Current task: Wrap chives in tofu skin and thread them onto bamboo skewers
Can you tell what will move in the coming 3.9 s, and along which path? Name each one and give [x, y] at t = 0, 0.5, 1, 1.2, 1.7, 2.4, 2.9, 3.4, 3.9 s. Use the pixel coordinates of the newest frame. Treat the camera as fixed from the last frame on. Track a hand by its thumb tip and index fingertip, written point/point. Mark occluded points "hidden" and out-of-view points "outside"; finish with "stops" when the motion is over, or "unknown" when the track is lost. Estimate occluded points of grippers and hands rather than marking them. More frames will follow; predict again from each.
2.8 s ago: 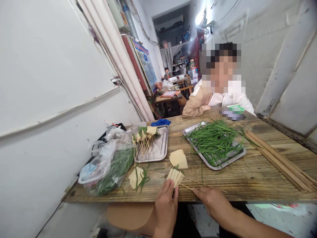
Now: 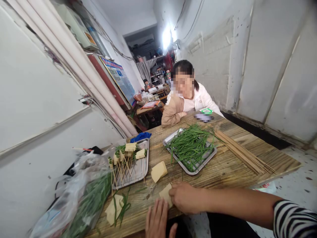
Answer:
square tofu skin sheet: [166, 194] [160, 196] stops
small bunch of green chives: hidden hidden hidden hidden [180, 158] [179, 156] [174, 157] [176, 161] [174, 167]
right hand: [175, 201]/[177, 199] [187, 138]/[187, 139] [187, 137]/[187, 139] [186, 137]/[187, 139] [182, 156]/[182, 156] [185, 154]/[183, 151] [177, 158]/[179, 162] [172, 159]/[175, 162] [173, 161]/[176, 163]

